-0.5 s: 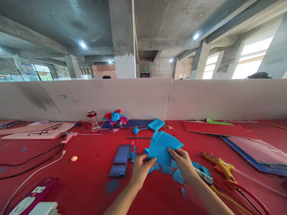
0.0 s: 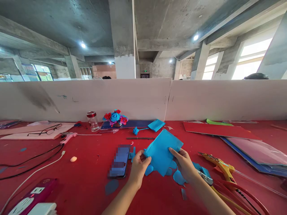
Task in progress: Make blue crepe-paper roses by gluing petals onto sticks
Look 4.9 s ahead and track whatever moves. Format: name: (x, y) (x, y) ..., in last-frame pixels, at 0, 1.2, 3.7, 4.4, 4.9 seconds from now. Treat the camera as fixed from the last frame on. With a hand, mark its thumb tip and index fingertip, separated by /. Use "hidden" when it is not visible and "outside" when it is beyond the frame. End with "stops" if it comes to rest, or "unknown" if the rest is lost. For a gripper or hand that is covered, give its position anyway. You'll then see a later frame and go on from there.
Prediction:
blue crepe paper sheet: (163, 152) (166, 159) (166, 203) (165, 199) (163, 203)
left hand: (153, 156)/(150, 157) (148, 154)/(145, 159) outside/(164, 201) outside/(165, 207) outside/(156, 210)

